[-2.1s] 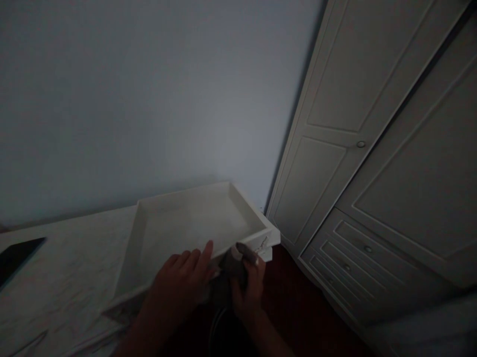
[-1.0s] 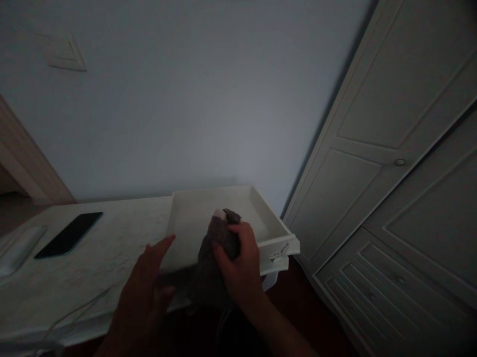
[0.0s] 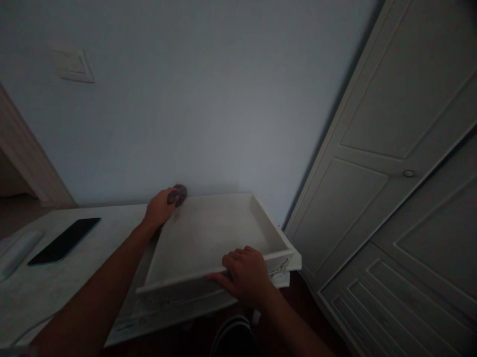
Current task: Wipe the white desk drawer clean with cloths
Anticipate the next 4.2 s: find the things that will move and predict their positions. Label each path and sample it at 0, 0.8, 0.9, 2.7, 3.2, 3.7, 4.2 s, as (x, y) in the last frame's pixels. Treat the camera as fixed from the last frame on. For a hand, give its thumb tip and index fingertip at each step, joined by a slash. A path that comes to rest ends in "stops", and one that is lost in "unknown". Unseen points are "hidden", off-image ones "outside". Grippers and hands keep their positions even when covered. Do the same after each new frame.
grey-brown patterned cloth: (171, 201) (174, 211) (174, 205) hidden hidden (199, 301) (238, 288)
left hand: (178, 197)/(178, 192) (183, 209)/(181, 201) (183, 199)/(179, 195) unknown
right hand: (207, 279)/(227, 271) (206, 280)/(226, 272) (206, 281)/(226, 272) (210, 280)/(227, 271) (210, 278)/(227, 270) (226, 280)/(227, 272) (260, 247)/(267, 255)

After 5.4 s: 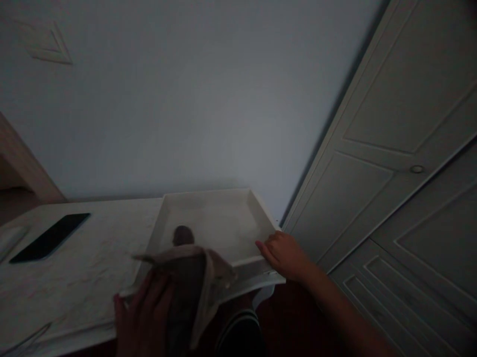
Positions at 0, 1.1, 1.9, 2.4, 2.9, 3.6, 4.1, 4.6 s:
grey-brown patterned cloth: (188, 285) (155, 294) (234, 256) (225, 266) (211, 275) (306, 260) (248, 283) (186, 309)
left hand: (181, 312)/(175, 284) (142, 296)/(156, 271) (248, 258)/(250, 244) (201, 284)/(204, 251) (159, 286)/(177, 278) (180, 284)/(171, 282) (183, 282)/(169, 286) (180, 278)/(170, 289)
right hand: (256, 243)/(266, 256) (256, 238)/(263, 250) (269, 225)/(264, 240) (236, 277)/(237, 246) (189, 294)/(181, 270) (310, 273)/(319, 259) (231, 305)/(240, 286) (154, 331)/(201, 300)

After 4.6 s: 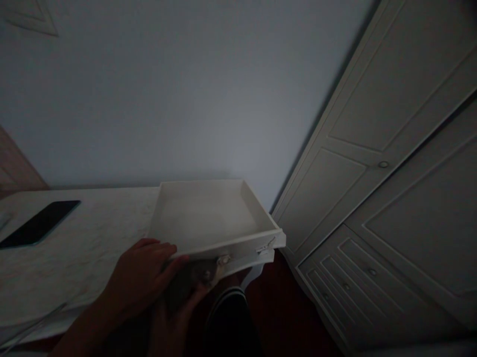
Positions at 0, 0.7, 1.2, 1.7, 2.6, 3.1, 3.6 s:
grey-brown patterned cloth: (186, 284) (279, 237) (245, 254) (203, 274) (237, 272) (253, 258) (287, 255)
left hand: (184, 254)/(173, 265) (188, 263)/(176, 257) (184, 268)/(175, 255) stops
right hand: (158, 302)/(199, 276) (270, 252)/(280, 239) unknown

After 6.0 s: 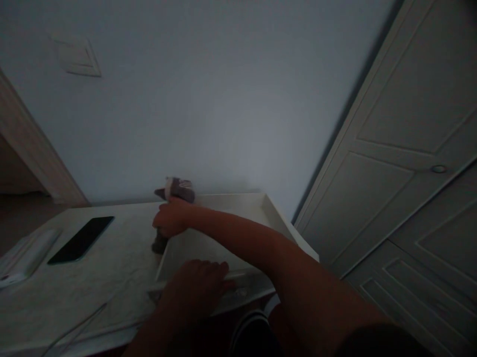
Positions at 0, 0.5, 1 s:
grey-brown patterned cloth: (171, 203) (206, 215) hidden
right hand: (159, 229)/(162, 228) (198, 235)/(191, 219) unknown

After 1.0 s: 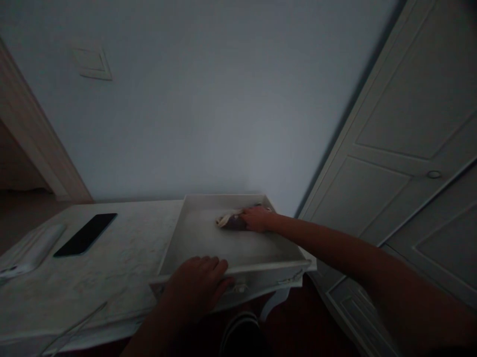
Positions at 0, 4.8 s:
left hand: (228, 279)/(223, 273) (205, 283)/(208, 252)

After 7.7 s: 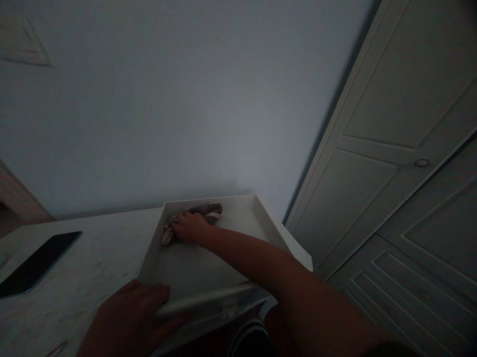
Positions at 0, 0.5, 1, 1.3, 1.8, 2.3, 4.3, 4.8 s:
grey-brown patterned cloth: (190, 220) (229, 216) (218, 248) (209, 277) (210, 219) (242, 240) hidden (195, 273)
left hand: (185, 313)/(163, 315) (181, 313)/(160, 313) (184, 310)/(163, 311) (182, 312)/(171, 305) (187, 311)/(161, 314) (184, 312)/(163, 311) (187, 311)/(164, 311) (184, 312)/(173, 297)
right hand: (174, 230)/(173, 226) (212, 218)/(211, 218) unknown

